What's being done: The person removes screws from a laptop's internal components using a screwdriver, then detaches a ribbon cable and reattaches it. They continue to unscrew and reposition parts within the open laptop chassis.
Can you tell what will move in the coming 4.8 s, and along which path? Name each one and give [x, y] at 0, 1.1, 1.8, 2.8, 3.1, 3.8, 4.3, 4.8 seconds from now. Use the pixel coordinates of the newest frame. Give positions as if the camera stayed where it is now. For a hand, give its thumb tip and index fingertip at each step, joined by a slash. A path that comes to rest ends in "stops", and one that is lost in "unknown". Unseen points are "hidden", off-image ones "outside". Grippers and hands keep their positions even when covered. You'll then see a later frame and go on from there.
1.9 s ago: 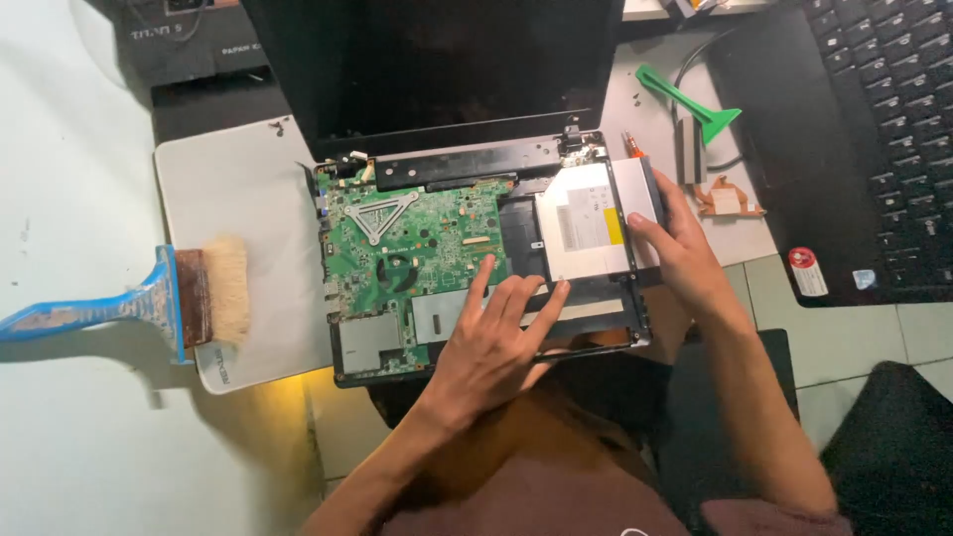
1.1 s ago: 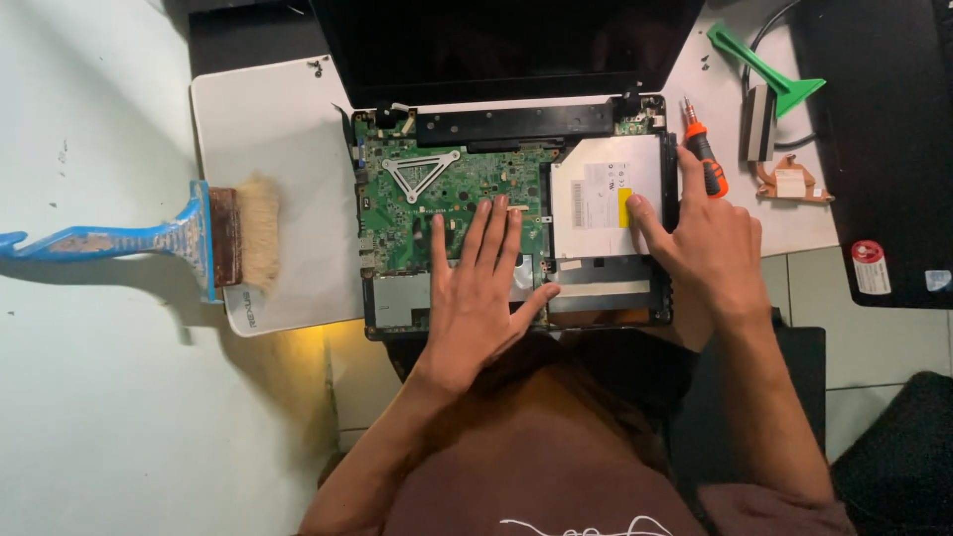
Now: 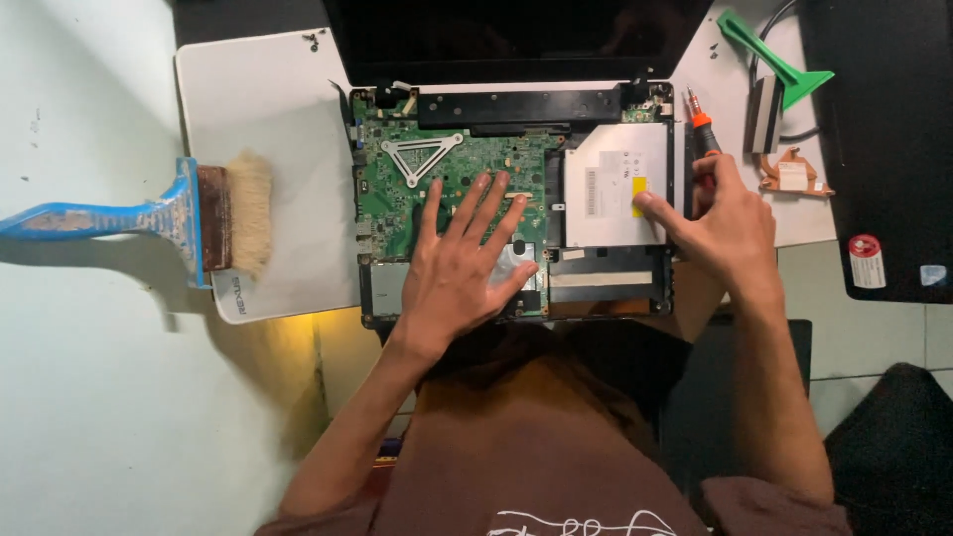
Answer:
silver optical drive: [624, 186] [615, 188] stops
left hand: [534, 261]/[522, 192] [538, 191]/[550, 147] [522, 222]/[534, 199] [519, 219]/[538, 200] [517, 219]/[538, 195] [516, 222]/[538, 200] stops
right hand: [637, 203]/[697, 175] [638, 182]/[687, 171] [616, 199]/[683, 170] [623, 195]/[679, 191] [618, 196]/[672, 191] [609, 178]/[670, 178] [641, 174]/[681, 145] [609, 207]/[683, 139]

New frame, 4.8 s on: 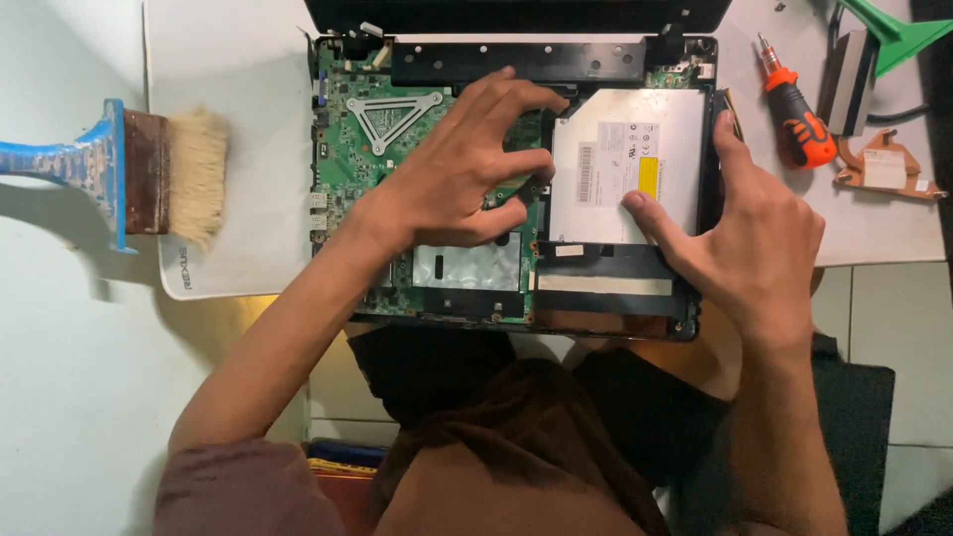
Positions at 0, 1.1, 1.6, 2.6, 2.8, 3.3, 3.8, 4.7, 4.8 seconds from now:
left hand: [513, 199]/[535, 173] [523, 197]/[529, 174] [515, 194]/[566, 156] [546, 183]/[534, 172] [533, 183]/[531, 194] [522, 158]/[544, 86] [542, 159]/[559, 84] [513, 180]/[542, 94] [523, 188]/[548, 97]
right hand: [632, 191]/[734, 113] [632, 187]/[735, 104] [647, 180]/[738, 84] [657, 169]/[732, 85] [655, 175]/[731, 86] [650, 180]/[731, 59] [637, 184]/[720, 46] [730, 152]/[762, 74] [720, 152]/[739, 78]

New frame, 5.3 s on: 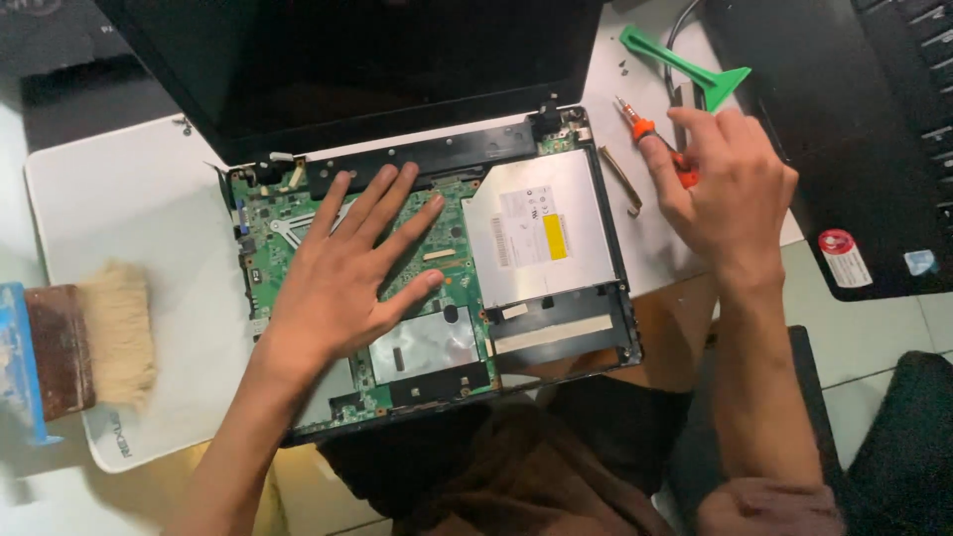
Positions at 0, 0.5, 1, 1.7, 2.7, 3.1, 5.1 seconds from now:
orange and black screwdriver: [655, 143] [719, 64] outside [705, 19] [679, 23] [679, 24] hidden
left hand: [443, 274]/[438, 194] [446, 271]/[436, 192] [443, 253]/[443, 184] [441, 255]/[431, 187] [504, 217]/[480, 217] [518, 183]/[503, 187] [399, 174]/[436, 135]
right hand: [653, 135]/[676, 113] [736, 62]/[706, 58] [728, 16]/outside outside/[707, 8] [658, 6]/[675, 9] outside/[681, 10] unknown

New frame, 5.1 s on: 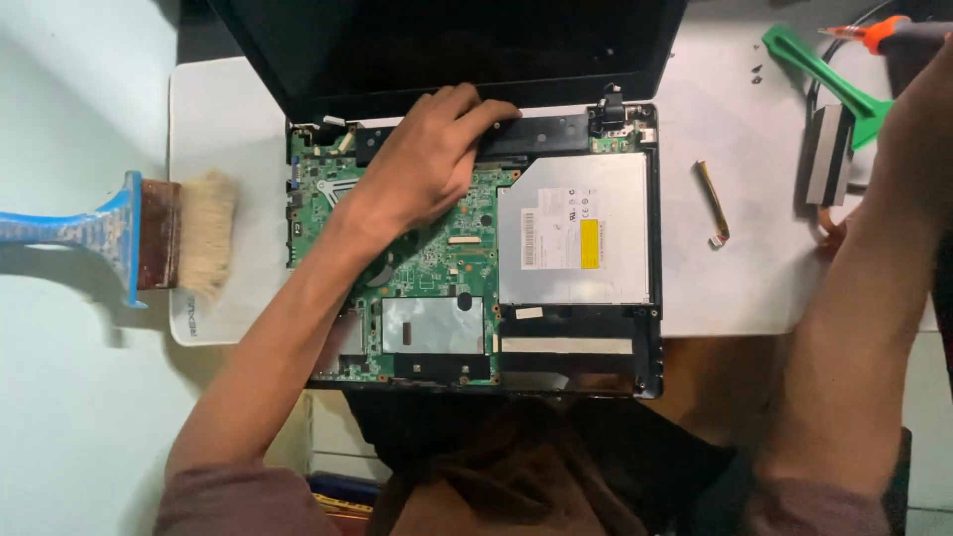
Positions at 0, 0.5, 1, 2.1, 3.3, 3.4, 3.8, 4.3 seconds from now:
orange and black screwdriver: hidden outside [821, 46] [777, 60] [680, 58] stops
open laptop with exposed motherboard: [474, 161] [468, 146] [464, 160] [473, 140] [465, 131] stops
tiny screw: hidden hidden [691, 56] [693, 62] [568, 109] [568, 105] [568, 90] [566, 94]
left hand: [462, 143]/[507, 111] [516, 133]/[513, 97] [500, 155]/[496, 121] [526, 111]/[522, 80] [550, 115]/[558, 108] [548, 113]/[554, 106] [555, 110]/[562, 99] [557, 113]/[557, 103]

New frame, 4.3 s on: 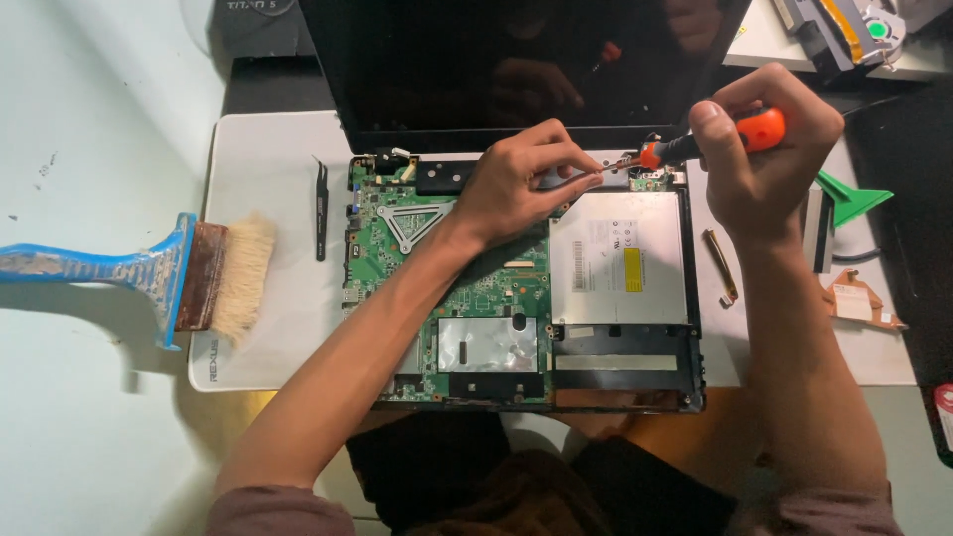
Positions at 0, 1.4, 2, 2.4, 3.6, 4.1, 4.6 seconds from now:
orange and black screwdriver: [700, 143] [687, 129] [687, 131] [684, 125] [680, 121] [603, 199] [593, 214]
tiny screw: [602, 170] [596, 149] [596, 144] [595, 139] [598, 160] [555, 264] [550, 269]
left hand: [594, 184]/[595, 176] [589, 167]/[594, 157] [586, 153]/[595, 154] [580, 149]/[593, 151] [592, 174]/[597, 173] [578, 157]/[584, 163] [577, 154]/[579, 164]
right hand: [701, 113]/[715, 119] [692, 122]/[711, 102] [692, 128]/[710, 104] [691, 119]/[709, 96] [683, 137]/[710, 75] [601, 220]/[590, 163] [592, 236]/[575, 191]

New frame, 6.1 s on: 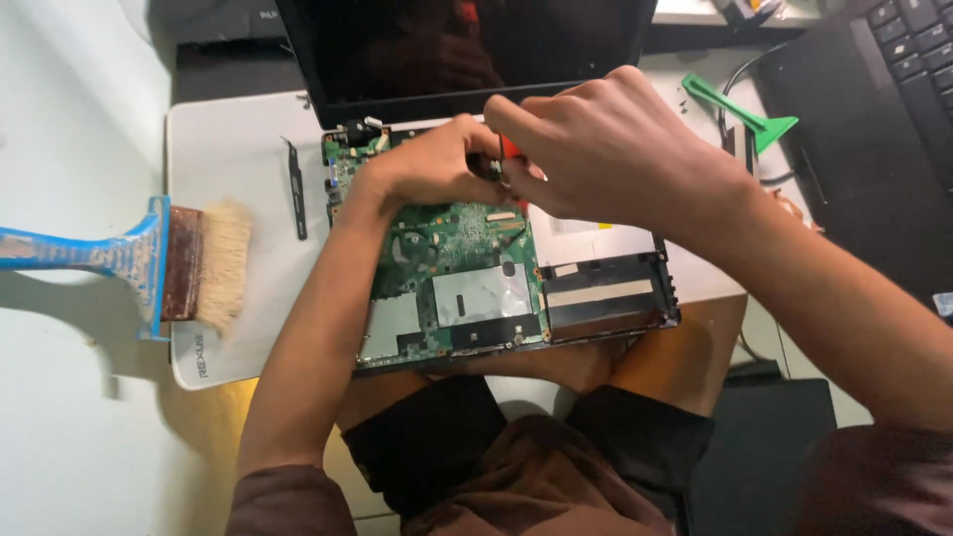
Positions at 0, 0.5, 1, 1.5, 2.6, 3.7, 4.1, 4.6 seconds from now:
orange and black screwdriver: [514, 167] [516, 193] [520, 178] [505, 192] [547, 186] [536, 179] [532, 186] [552, 195]
left hand: [503, 206]/[522, 196] [508, 217]/[545, 209] [520, 218]/[520, 221] [526, 231]/[529, 219] [522, 217]/[533, 197] [518, 211]/[539, 209] [520, 218]/[537, 210] [525, 208]/[533, 210]
right hand: [496, 150]/[537, 137] [495, 196]/[501, 168] [507, 185]/[558, 158] [508, 164]/[538, 145] [502, 204]/[563, 151] [560, 189]/[553, 146] [512, 216]/[566, 161] [512, 201]/[567, 148]

